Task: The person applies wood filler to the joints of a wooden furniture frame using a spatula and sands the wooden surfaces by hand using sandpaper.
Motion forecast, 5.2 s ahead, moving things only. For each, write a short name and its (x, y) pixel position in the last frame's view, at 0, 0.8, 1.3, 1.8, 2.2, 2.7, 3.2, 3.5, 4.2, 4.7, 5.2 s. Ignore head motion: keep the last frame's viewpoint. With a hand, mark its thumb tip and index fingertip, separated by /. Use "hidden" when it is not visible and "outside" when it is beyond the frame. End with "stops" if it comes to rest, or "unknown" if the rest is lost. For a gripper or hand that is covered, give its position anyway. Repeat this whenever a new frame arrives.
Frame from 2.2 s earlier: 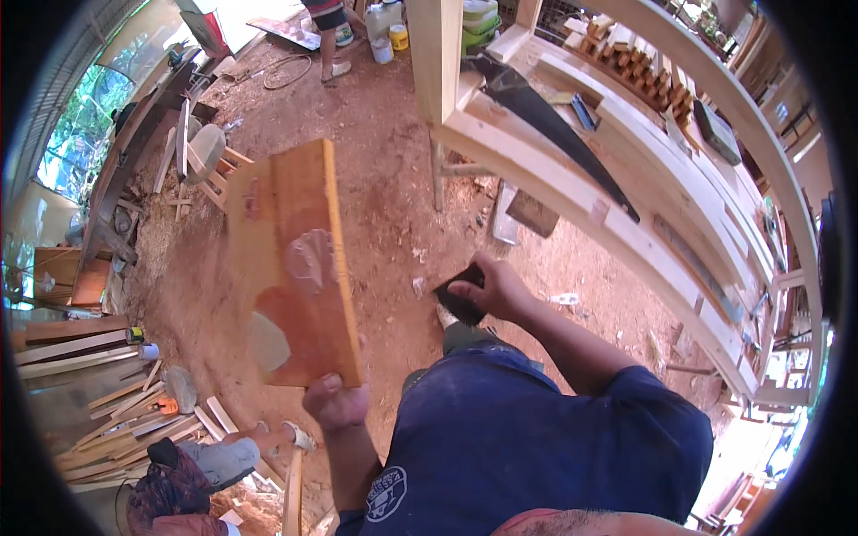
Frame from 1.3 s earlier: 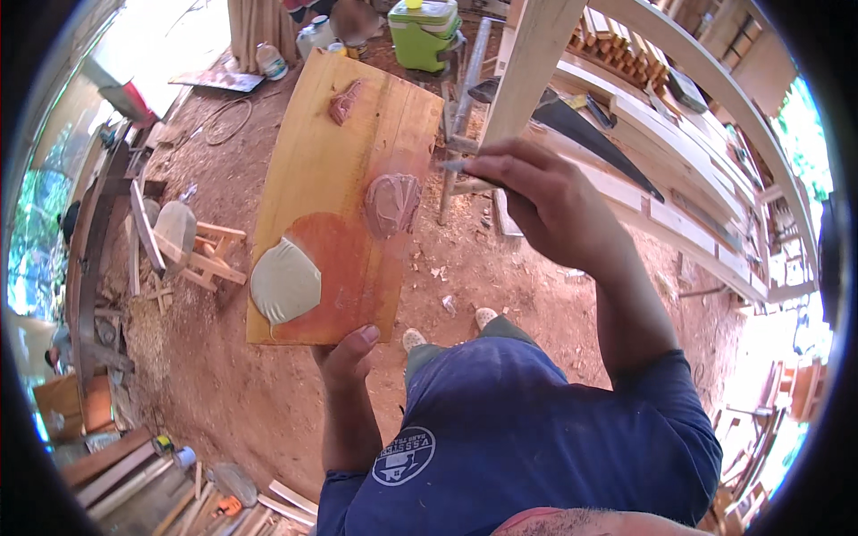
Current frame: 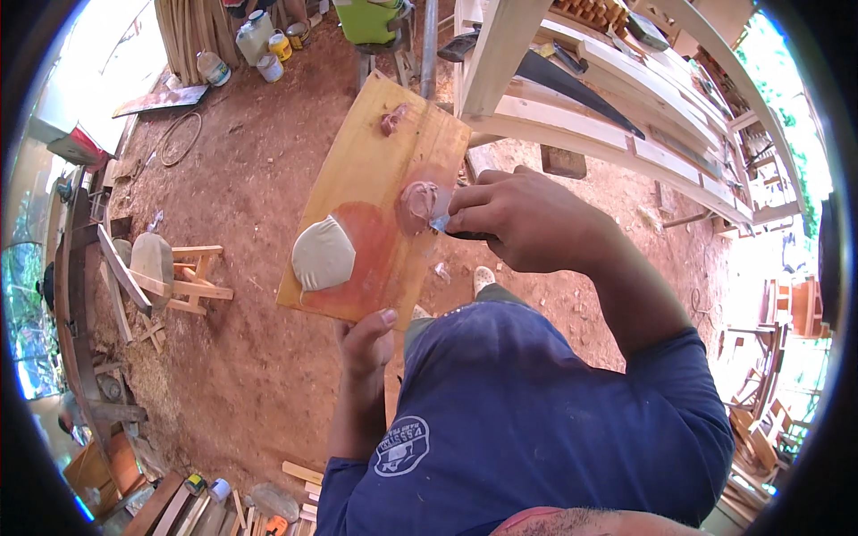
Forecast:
yellow wooden filler mixing board: (374, 204) (337, 158) (351, 244) (320, 283) (316, 249) (332, 258) (330, 252) (331, 259) (331, 234) (332, 253) (325, 257)
dark flat metal spatula: (453, 222) (539, 160) (618, 37) outside outside outside outside outside outside outside outside
left hand: (384, 320)/(362, 263) (326, 263)/(318, 218) (340, 260)/(343, 253) (309, 285)/(317, 283) (304, 256)/(311, 253) (320, 263)/(328, 262) (322, 262)/(328, 259) (321, 267)/(328, 265) (321, 243)/(328, 242) (323, 257)/(329, 258) (319, 262)/(325, 261)
right hand: (484, 237)/(458, 229) (552, 180)/(530, 155) (616, 66)/(613, 30) (565, 16)/outside (572, 16)/outside (577, 11)/outside (550, 9)/outside outside outside outside outside

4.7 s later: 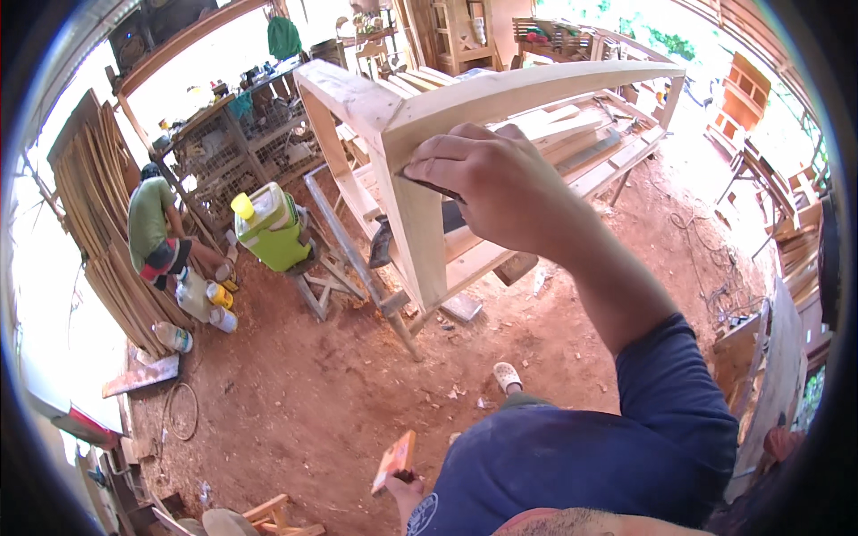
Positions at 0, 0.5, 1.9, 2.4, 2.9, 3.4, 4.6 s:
yellow wooden filler mixing board: (395, 460) (391, 465) (392, 450) (406, 461) (393, 457) (356, 447) (301, 362)
dark flat metal spatula: (433, 184) (453, 68) (465, 84) (538, 91) (555, 175) (607, 217) (348, 201)
left hand: (391, 467)/(396, 465) (390, 472)/(393, 467) (389, 457)/(393, 454) (404, 469)/(408, 467) (380, 460)/(383, 460) (350, 448)/(354, 448) (293, 360)/(297, 363)
right hand: (461, 174)/(415, 162) (429, 60)/(419, 45) (440, 74)/(430, 56) (545, 97)/(541, 48) (577, 182)/(589, 144) (619, 221)/(621, 189) (353, 244)/(346, 201)

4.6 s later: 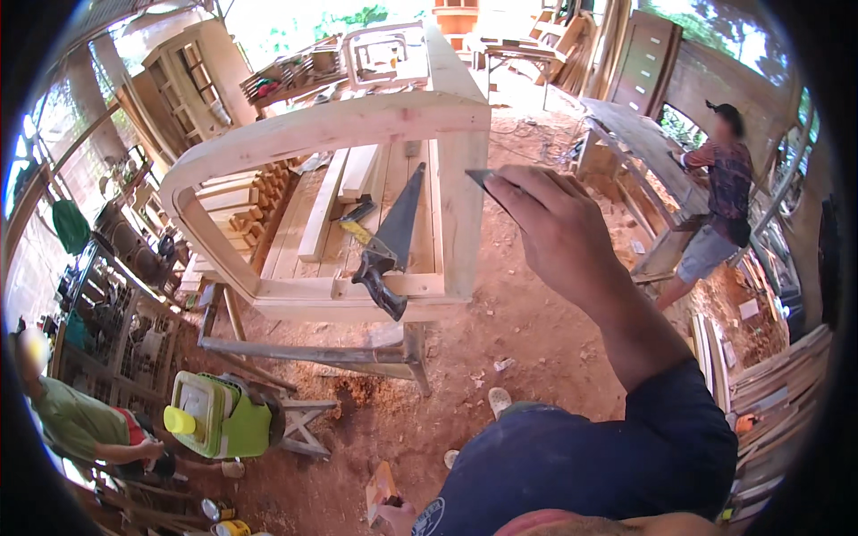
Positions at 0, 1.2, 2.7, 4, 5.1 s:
yellow wooden filler mixing board: (382, 489) (394, 491) (395, 498) (415, 512) (192, 413)
dark flat metal spatula: (485, 182) hidden (458, 295) (486, 361) (544, 294)
left hand: (377, 495)/(381, 493) (390, 504)/(394, 499) (391, 510)/(395, 507) (412, 524)/(412, 520) outside/(223, 484)
right hand: (522, 206)/(496, 176) (483, 149)/(472, 140) (478, 309)/(466, 298) (485, 344)/(466, 351) (543, 303)/(527, 296)

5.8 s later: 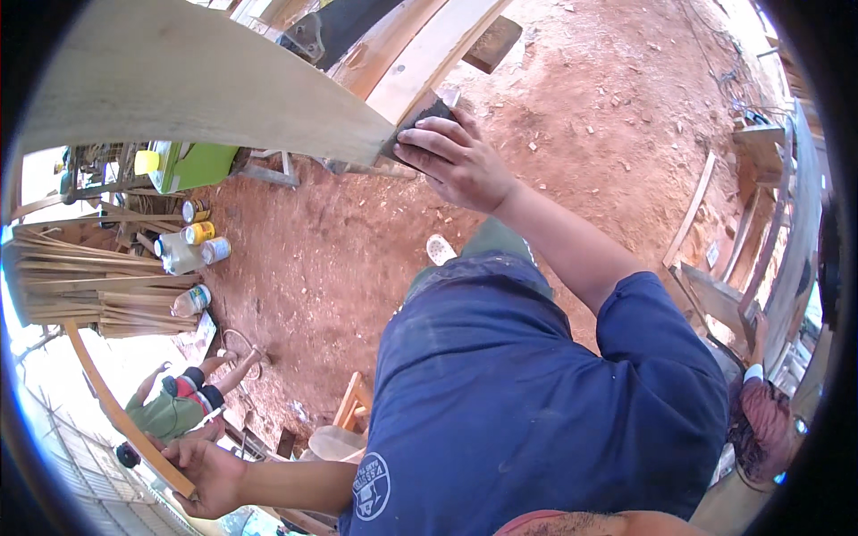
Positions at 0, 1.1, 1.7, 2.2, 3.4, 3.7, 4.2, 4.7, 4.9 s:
yellow wooden filler mixing board: (118, 415) (66, 359) (88, 340) (100, 349) (106, 337) (106, 327) (130, 353) (133, 357) (124, 350)
dark flat metal spatula: (421, 127) (420, 127) (422, 129) (413, 133) (412, 136) (419, 133) (404, 151) (404, 175) (434, 193)
left hand: (177, 493)/(143, 457) (129, 468)/(93, 401) (129, 433)/(104, 378) (144, 439)/(116, 391) (140, 420)/(118, 380) (137, 418)/(116, 385) (163, 431)/(142, 397) (161, 433)/(146, 398) (154, 436)/(137, 393)
right hand: (430, 169)/(400, 154) (417, 168)/(394, 148) (411, 173)/(387, 160) (408, 177)/(386, 166) (412, 184)/(388, 166) (419, 179)/(391, 166) (418, 175)/(389, 167) (427, 198)/(398, 193) (441, 203)/(418, 189)

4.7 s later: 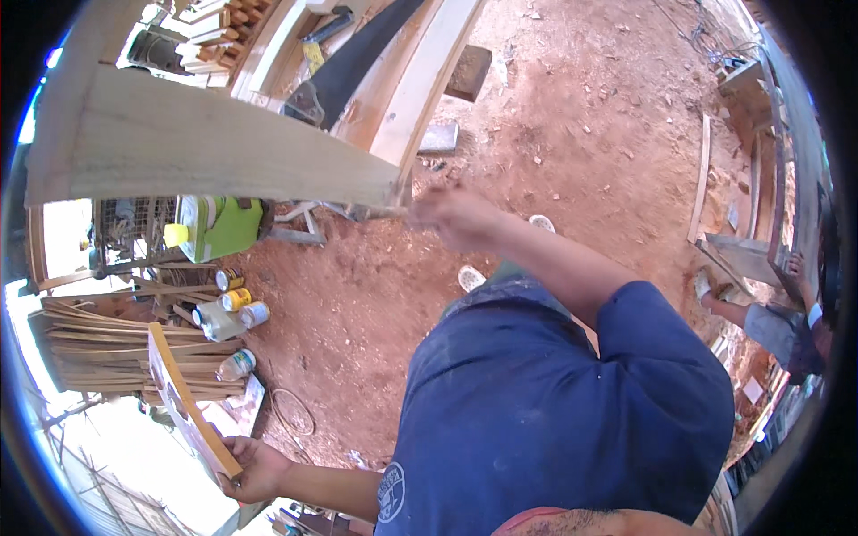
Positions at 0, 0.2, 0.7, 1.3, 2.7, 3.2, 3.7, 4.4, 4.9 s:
yellow wooden filler mixing board: (185, 405) (177, 397) (78, 427) (213, 480) (308, 403) (159, 499) hidden hidden hidden
dark flat metal spatula: (418, 210) (447, 220) (469, 83) (232, 386) (339, 430) (394, 28) (232, 80) (190, 79) (177, 67)
left hand: (215, 473)/(200, 443) (209, 474)/(191, 436) outside/(115, 473) (366, 507)/(283, 504) (405, 501)/(346, 470) outside unknown
right hand: (443, 228)/(416, 228) (455, 229)/(432, 220) (478, 81)/(442, 76) (341, 330)/(257, 412) (420, 439)/(409, 439) outside/(326, 21) (226, 56)/(208, 68) (170, 53)/(164, 68) (154, 38)/(129, 69)

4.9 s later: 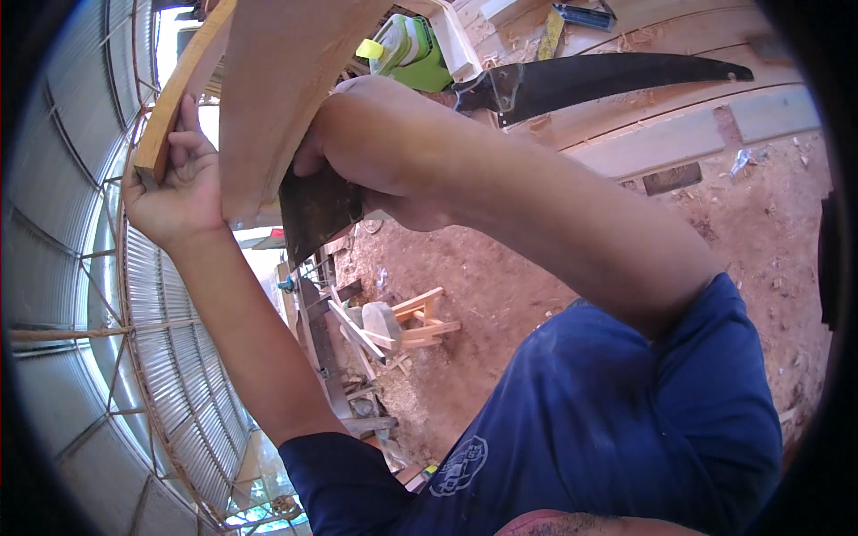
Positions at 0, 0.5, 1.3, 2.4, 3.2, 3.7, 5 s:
yellow wooden filler mixing board: (178, 83) (137, 173) (208, 7) (196, 60) outside outside outside
dark flat metal spatula: (319, 212) (313, 203) (339, 212) (329, 210) (334, 131) (306, 139) (299, 201)
left hand: (134, 160)/(155, 125) (128, 166)/(141, 136) (107, 188)/(120, 154) (143, 155)/(161, 123) (123, 167)/(137, 137) (121, 162)/(135, 132) (122, 154)/(133, 131)
right hand: (303, 162)/(288, 175) (299, 182)/(277, 173) (340, 189)/(311, 187) (328, 182)/(292, 175) (356, 144)/(334, 125) (323, 152)/(302, 138) (346, 204)/(321, 199)

